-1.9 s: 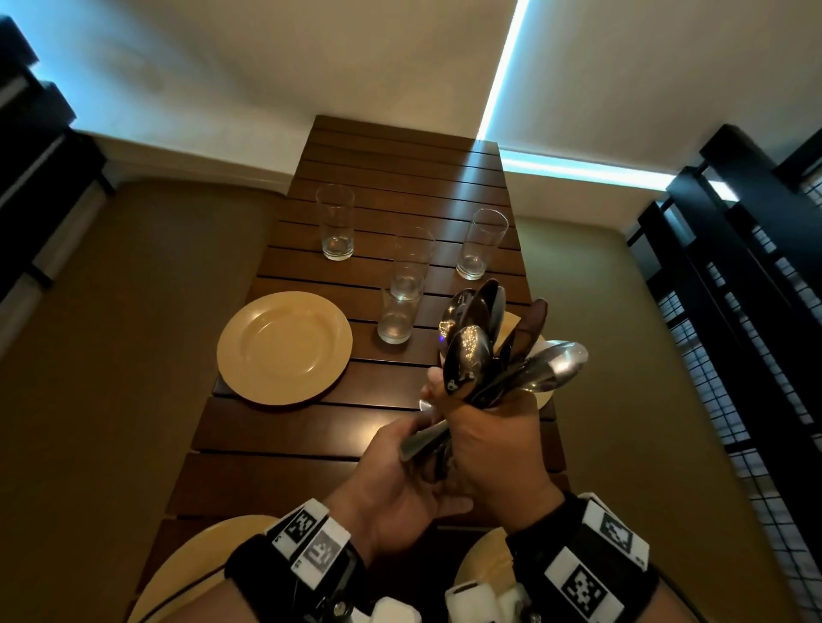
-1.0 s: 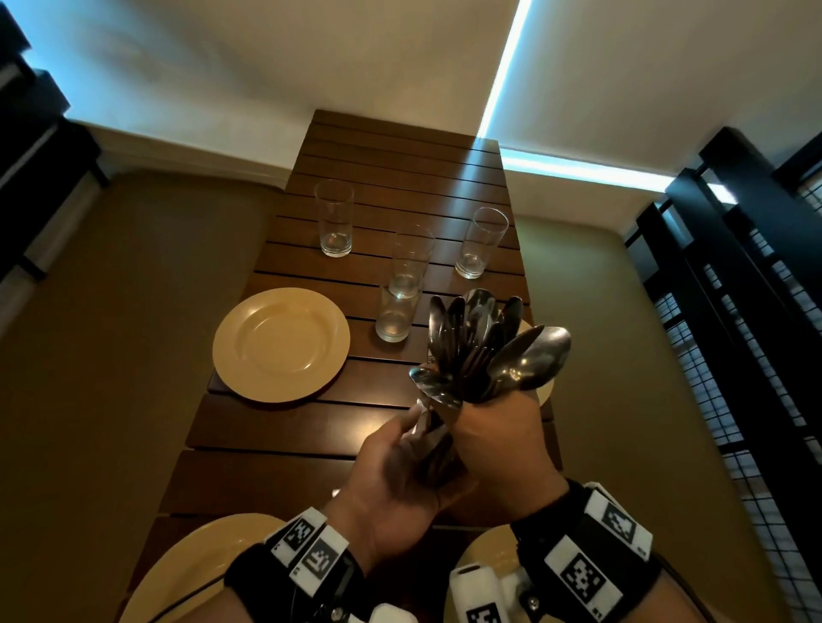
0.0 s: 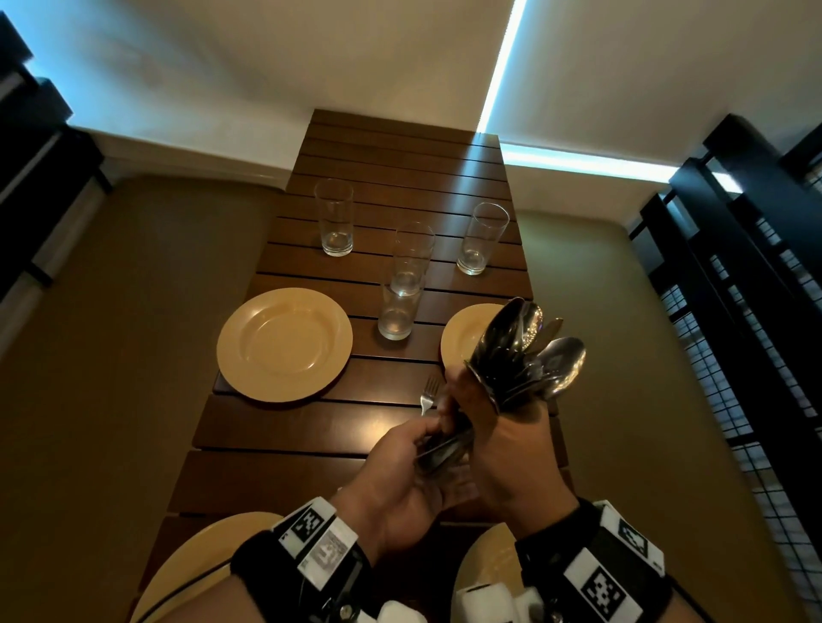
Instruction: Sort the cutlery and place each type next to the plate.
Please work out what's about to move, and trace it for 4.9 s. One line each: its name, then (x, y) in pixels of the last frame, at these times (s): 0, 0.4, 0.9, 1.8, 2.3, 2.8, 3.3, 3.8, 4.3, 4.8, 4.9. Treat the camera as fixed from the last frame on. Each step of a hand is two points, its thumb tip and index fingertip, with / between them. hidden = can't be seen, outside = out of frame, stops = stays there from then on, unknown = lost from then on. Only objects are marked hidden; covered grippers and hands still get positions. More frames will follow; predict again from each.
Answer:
bundle of metal cutlery: (495, 385) (493, 395) (518, 459) (555, 529) (563, 531) (520, 513) (535, 434) (543, 377) (508, 386) (458, 459) (454, 465)
metal fork: (428, 403) (428, 403) (428, 403) (428, 403) (441, 419) (514, 443) hidden hidden hidden hidden hidden
metal fork: hidden hidden (429, 455) (423, 401) (439, 421) (513, 445) hidden hidden hidden hidden hidden
left hand: (451, 424)/(480, 432) (440, 428)/(467, 429) (415, 452)/(420, 468) (422, 431)/(414, 427) (433, 439)/(428, 451) (507, 470)/(510, 472) (443, 438)/(493, 472) (418, 405)/(456, 405) (442, 420)/(468, 417) (448, 389)/(477, 353) (446, 403)/(469, 382)
right hand: (452, 381)/(450, 391) (437, 394)/(448, 388) (501, 408)/(499, 413) (537, 481)/(526, 489) (545, 489)/(523, 479) (508, 470)/(486, 473) (517, 394)/(511, 396) (514, 360)/(498, 368) (466, 371)/(464, 370) (422, 448)/(429, 454) (416, 459)/(423, 464)

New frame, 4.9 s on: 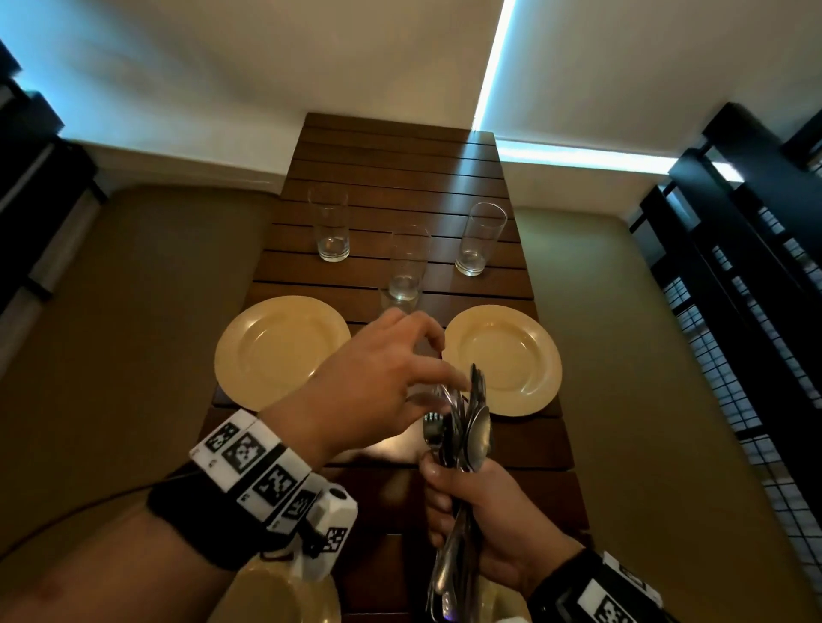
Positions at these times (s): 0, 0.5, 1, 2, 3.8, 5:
bundle of metal cutlery: (457, 478) (450, 484) (431, 508) hidden hidden (479, 510)
metal spoon: hidden (414, 369) (392, 401) hidden hidden (318, 263)
left hand: (447, 414)/(470, 392) (398, 361)/(409, 355) (385, 398)/(389, 396) unknown
right hand: (419, 472)/(426, 478) (407, 488)/(414, 491) (392, 521)/(388, 522) unknown

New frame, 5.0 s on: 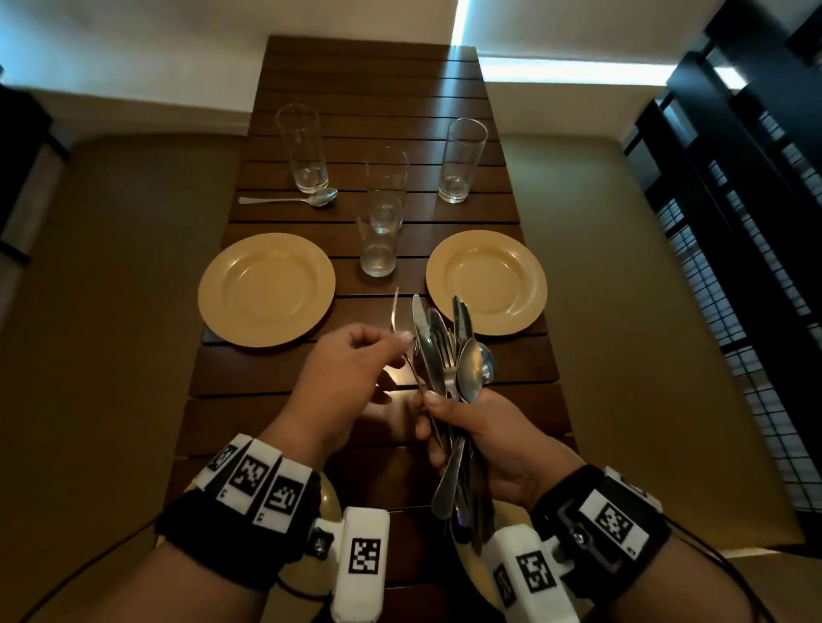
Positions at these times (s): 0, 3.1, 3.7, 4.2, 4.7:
metal fork: (403, 349) (283, 216) stops
table knife: (425, 347) hidden (386, 370) (383, 371) hidden

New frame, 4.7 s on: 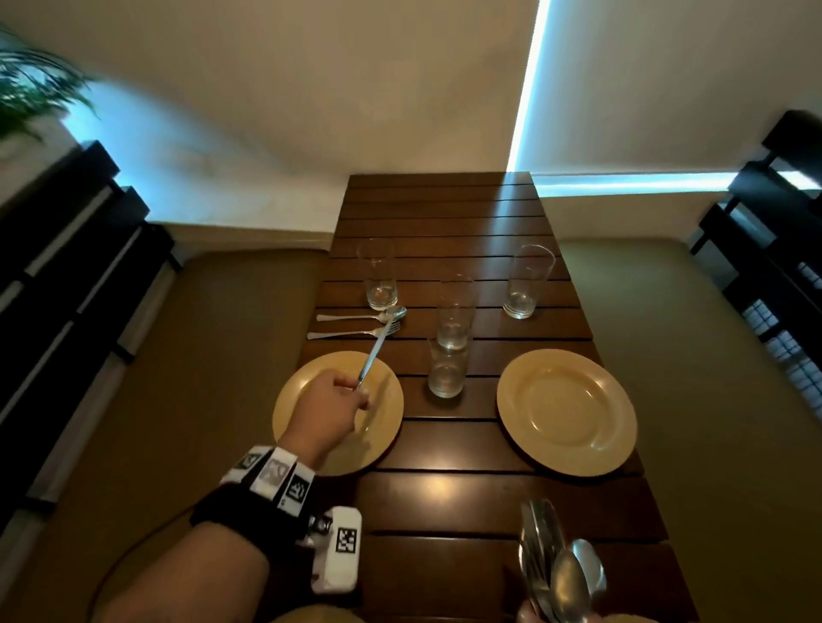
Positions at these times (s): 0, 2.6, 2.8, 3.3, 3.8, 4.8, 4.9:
bundle of metal cutlery: hidden hidden (514, 526) (541, 594) outside outside outside
metal spoon: hidden hidden hidden (550, 617) outside outside outside

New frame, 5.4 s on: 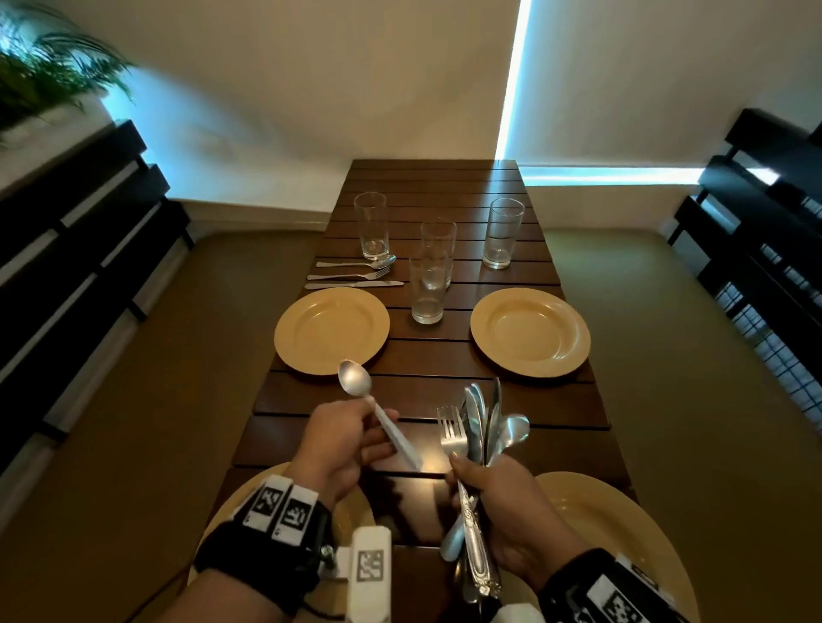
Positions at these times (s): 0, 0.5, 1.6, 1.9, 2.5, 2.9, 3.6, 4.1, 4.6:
bundle of metal cutlery: (478, 486) (494, 468) (499, 471) (497, 469) (506, 482) (525, 499) (548, 490) (528, 472) (521, 474)
metal spoon: (379, 412) (332, 391) (329, 392) (329, 392) (322, 391) stops
metal fork: (464, 495) (481, 478) (484, 481) (482, 479) (487, 475) (477, 447) (354, 382) (320, 414) (318, 413)
left hand: (372, 402)/(384, 410) (332, 392)/(327, 395) (318, 389)/(329, 391) (325, 388)/(330, 385) (468, 441)/(468, 462) (480, 443)/(478, 467) (346, 385)/(354, 380) (306, 414)/(312, 416) (309, 414)/(318, 412)
right hand: (447, 458)/(447, 474) (467, 461)/(465, 470) (471, 467)/(471, 477) (468, 466)/(471, 476) (468, 469)/(463, 488) (486, 485)/(493, 516) (505, 484)/(517, 514) (486, 475)/(509, 513) (483, 473)/(502, 511)

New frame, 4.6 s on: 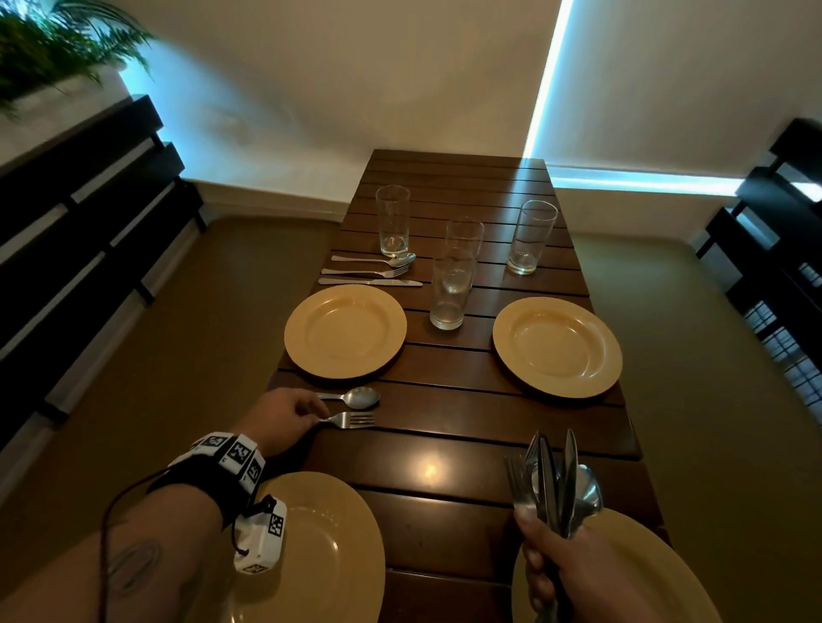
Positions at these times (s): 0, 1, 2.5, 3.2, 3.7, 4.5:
bundle of metal cutlery: (554, 514) (547, 521) (585, 599) (595, 551) (585, 538) (604, 545)
table knife: hidden hidden (433, 417) (323, 453) (327, 452) (346, 462)
left hand: (317, 420)/(328, 418) (340, 416)/(342, 406) (414, 368)/(426, 380) (310, 456)/(324, 444) (311, 452)/(330, 442) (362, 437)/(371, 417)
right hand: (510, 509)/(530, 553) (504, 515)/(522, 549) (540, 587)/outside (554, 539)/(583, 584) (546, 527)/(577, 578) (558, 523)/(583, 566)

